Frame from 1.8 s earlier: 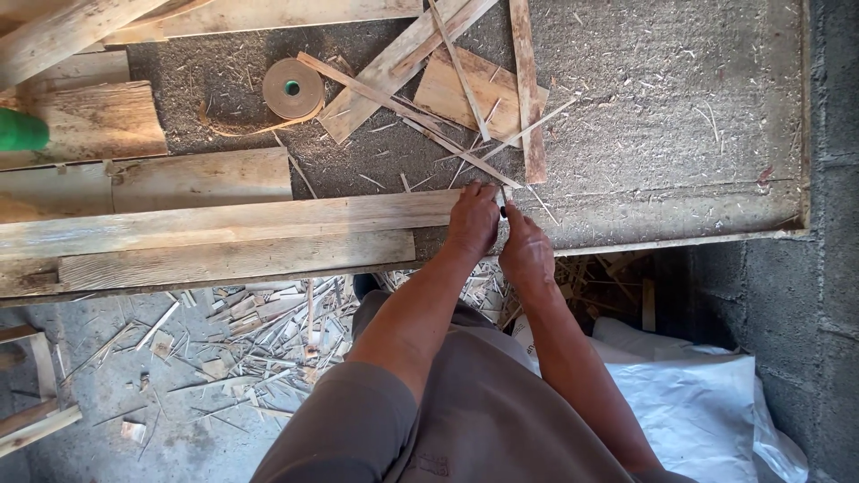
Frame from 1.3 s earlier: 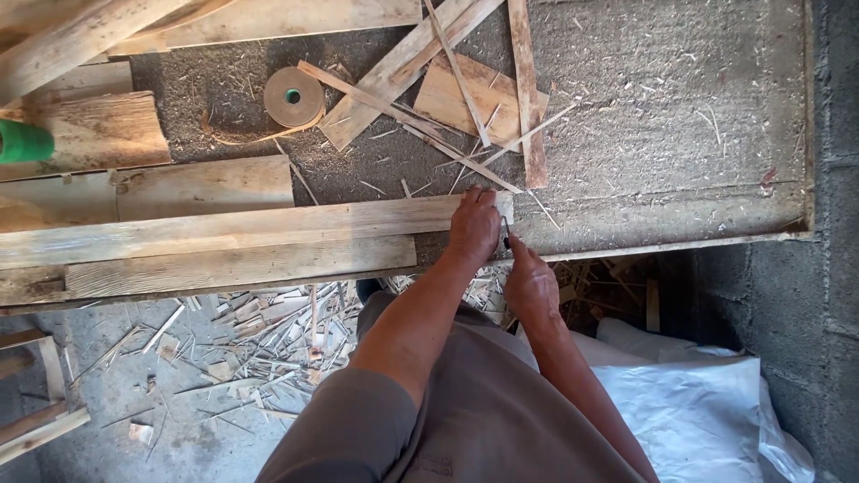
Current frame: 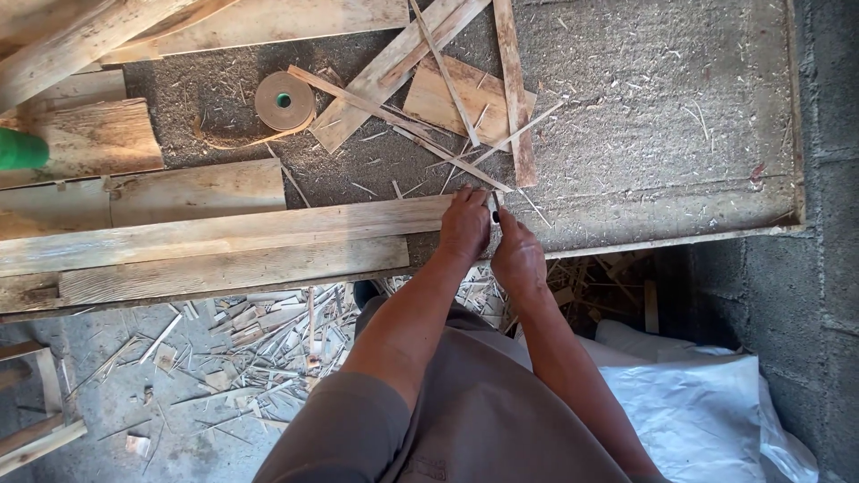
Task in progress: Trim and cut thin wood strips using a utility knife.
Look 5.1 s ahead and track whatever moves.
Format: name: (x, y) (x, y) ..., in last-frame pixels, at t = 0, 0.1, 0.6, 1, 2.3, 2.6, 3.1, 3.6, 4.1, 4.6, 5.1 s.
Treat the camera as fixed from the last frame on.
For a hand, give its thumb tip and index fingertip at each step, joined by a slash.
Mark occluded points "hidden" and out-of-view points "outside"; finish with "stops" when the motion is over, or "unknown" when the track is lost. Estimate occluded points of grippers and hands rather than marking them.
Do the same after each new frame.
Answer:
red utility knife: (497, 213) (501, 224) (507, 248) (504, 219) (499, 223) (506, 244) (591, 172) (583, 195) stops
long pale wood strip: (248, 228) (251, 229) (251, 227) (244, 232) (245, 231) (251, 231) (250, 235) (229, 237) (215, 240) (233, 247) (247, 250)
left hand: (483, 216)/(484, 209) (485, 215)/(487, 208) (486, 217)/(485, 216) (489, 210)/(489, 205) (488, 214)/(489, 208) (488, 220)/(486, 215) (480, 230)/(483, 191) (465, 227)/(468, 205) (474, 235)/(477, 214) (476, 259)/(475, 208) (432, 253)/(437, 200)
right hand: (511, 244)/(504, 210) (516, 252)/(507, 220) (520, 271)/(516, 246) (512, 239)/(511, 211) (511, 255)/(506, 222) (516, 276)/(512, 245) (587, 216)/(587, 174) (513, 207)/(505, 204) (531, 212)/(525, 217) (541, 201)/(524, 217) (527, 200)/(523, 226)

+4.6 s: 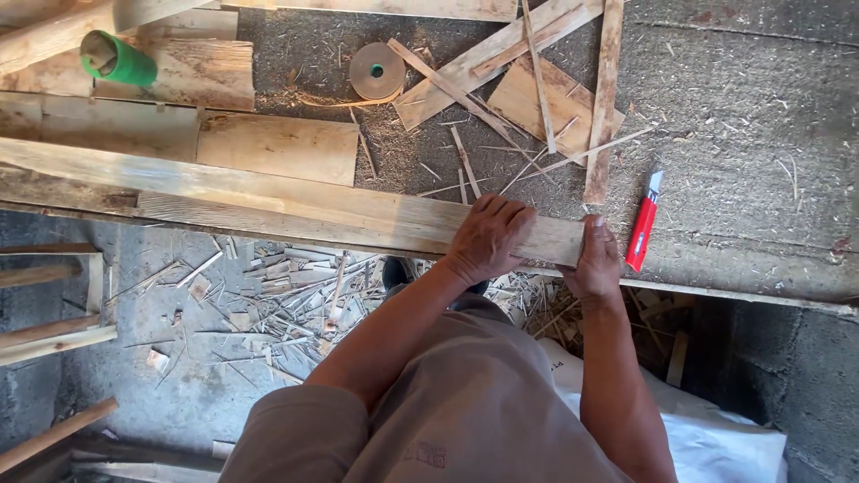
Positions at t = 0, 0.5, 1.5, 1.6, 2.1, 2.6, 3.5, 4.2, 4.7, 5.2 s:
long pale wood strip: (295, 199) (307, 204) (293, 265) (290, 258) (256, 220) (241, 197) (227, 196) (231, 194) stops
bunch of long thin wood offcuts: (518, 138) (518, 138) (518, 138) (518, 138) (518, 138) (521, 120) (469, 103) (443, 147) (572, 110) (512, 128)
left hand: (520, 261)/(534, 210) (478, 245)/(495, 195) (474, 253)/(474, 235) (470, 250)/(468, 230) (410, 239)/(412, 211) (401, 243)/(414, 205) (413, 249)/(420, 213) stops
right hand: (600, 217)/(578, 229) (585, 213)/(574, 238) (560, 217)/(556, 226) (558, 215)/(552, 224) (504, 214)/(513, 215) (539, 149)/(565, 132) (510, 145)/(523, 142) (485, 183)/(501, 172) (551, 168)/(596, 164) (527, 177)/(535, 177)

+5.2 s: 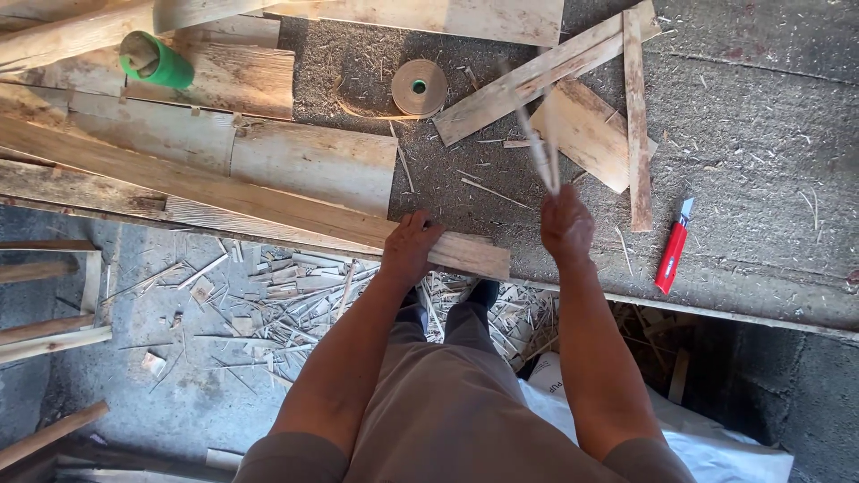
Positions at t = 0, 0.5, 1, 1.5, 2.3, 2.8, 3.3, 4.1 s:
long pale wood strip: (255, 197) (257, 201) (277, 204) (284, 201) (239, 189) (229, 185) (220, 181) (205, 178)
bunch of long thin wood offcuts: (544, 150) (519, 162) (657, 366) hidden hidden hidden hidden hidden
wide wood veneer offcut: (545, 74) (545, 74) (545, 74) (545, 74) (545, 74) (528, 42) (532, 48) (575, 38)
left hand: (436, 266)/(443, 229) (440, 269)/(443, 228) (443, 266)/(447, 225) (442, 265)/(444, 226) (430, 247)/(436, 217) (431, 233)/(439, 213) (434, 234)/(440, 213) (434, 227)/(441, 212)
right hand: (550, 197)/(557, 197) (535, 212)/(542, 209) (621, 333)/(619, 336) (526, 292)/(527, 296) (472, 169)/(479, 131) (520, 107)/(509, 72) (487, 112)/(468, 71) (470, 71)/(474, 65)

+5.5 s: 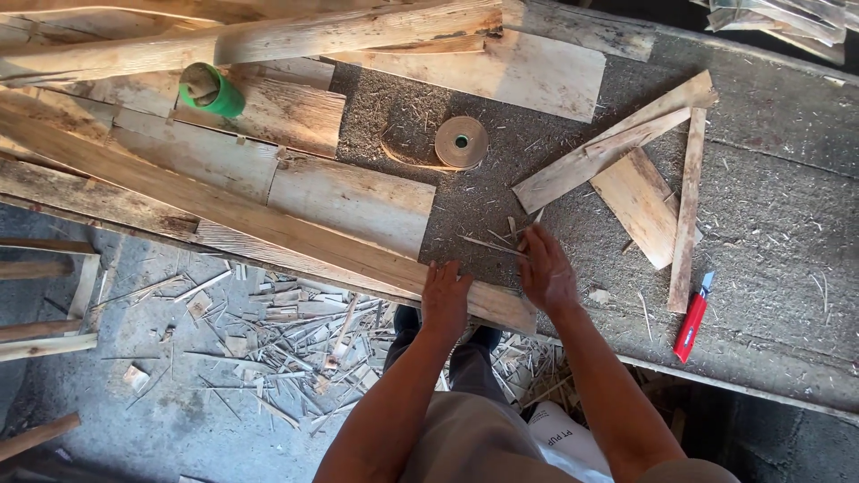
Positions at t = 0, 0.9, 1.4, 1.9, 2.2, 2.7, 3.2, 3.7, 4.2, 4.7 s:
long pale wood strip: (268, 225) (284, 229) (292, 231) (289, 232) (290, 230) (287, 228) (277, 227) (289, 232) (295, 231) (317, 232)
handful of small wood splinters: (507, 239) (490, 232) (595, 283) (642, 240) (605, 258) (540, 233) (465, 218) (544, 232) (618, 287) hidden
left hand: (459, 299)/(469, 278) (465, 315)/(471, 277) (465, 316)/(471, 279) (462, 310)/(470, 279) (461, 308)/(469, 276) (464, 314)/(470, 278) (462, 310)/(467, 278) (460, 310)/(469, 276) (463, 310)/(471, 275) (475, 306)/(480, 273)
right hand: (521, 258)/(530, 229) (502, 242)/(503, 239) (582, 300)/(602, 291) (620, 245)/(633, 253) (596, 274)/(602, 275) (540, 244)/(541, 249) (481, 223)/(484, 218) (556, 255)/(560, 260) (615, 300)/(623, 310) (512, 384)/(518, 353)

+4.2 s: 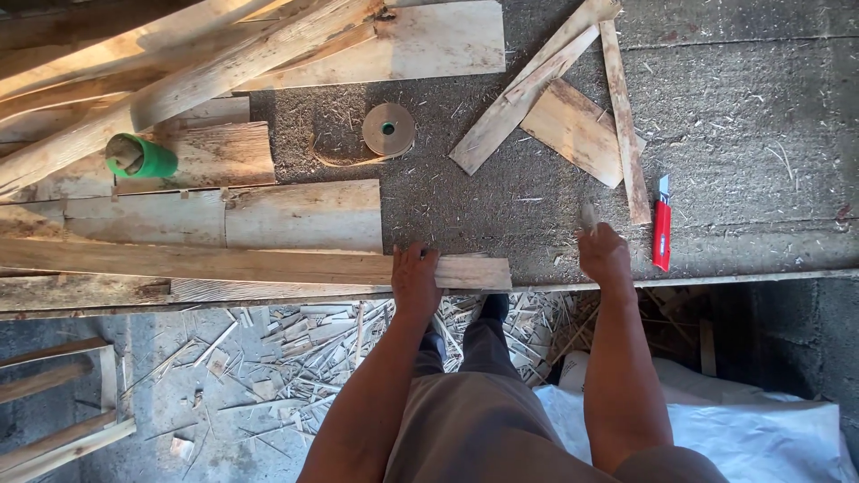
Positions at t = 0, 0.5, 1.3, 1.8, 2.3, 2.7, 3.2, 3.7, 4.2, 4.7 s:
red utility knife: (662, 225) (662, 225) (675, 229) (626, 203) (550, 254) (597, 236) (680, 236) (650, 236) (675, 241) (672, 244)
long pale wood strip: (255, 266) (276, 260) (293, 269) (294, 269) (369, 266) (395, 264) (446, 262) (486, 265) (520, 273) (546, 268)
narrow brown-stained wood slat: (624, 121) (624, 121) (624, 121) (603, 116) (637, 150) stops
left hand: (443, 289)/(439, 253) (453, 281)/(446, 249) (386, 285)/(377, 239) (363, 272)/(372, 253) (476, 287)/(488, 258) (482, 262)/(488, 249) (426, 254)/(428, 245) (482, 260)/(492, 244) (516, 292)/(529, 254) (513, 285)/(530, 256)
right hand: (587, 232)/(598, 239) (502, 342)/(501, 311) (661, 249)/(671, 249) (609, 227)/(609, 220) (551, 272)/(552, 245) (593, 249)/(600, 251) (672, 255)/(680, 253) (650, 255)/(659, 233) (670, 255)/(676, 239) (668, 263)/(675, 238)

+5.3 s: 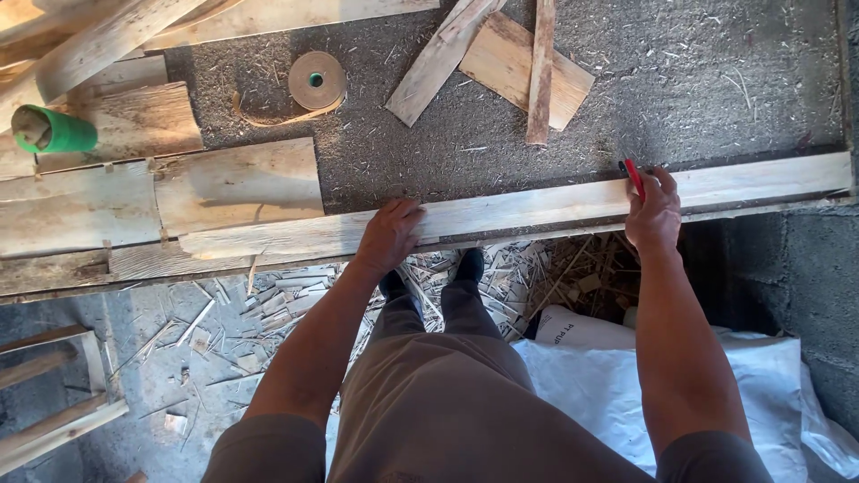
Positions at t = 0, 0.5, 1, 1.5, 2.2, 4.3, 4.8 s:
red utility knife: (632, 177) (629, 183) (625, 181) (622, 181) (730, 162) hidden (549, 115)
long pale wood strip: (510, 211) (496, 213) (483, 215) (475, 214) (485, 208) (497, 220) (495, 220)
narrow brown-stained wood slat: (542, 70) (542, 70) (542, 70) (542, 70) (542, 70) (542, 70) (520, 62)
left hand: (416, 242)/(423, 213) (411, 242)/(419, 211) (406, 242)/(412, 214) (403, 241)/(411, 212) (411, 235)/(417, 207) (422, 225)/(419, 222) (417, 244)/(415, 224)
right hand: (630, 195)/(637, 175) (627, 199)/(637, 180) (624, 193)/(631, 174) (621, 192)/(629, 177) (727, 185)/(745, 163) (752, 172)/(754, 164) (523, 134)/(537, 142)

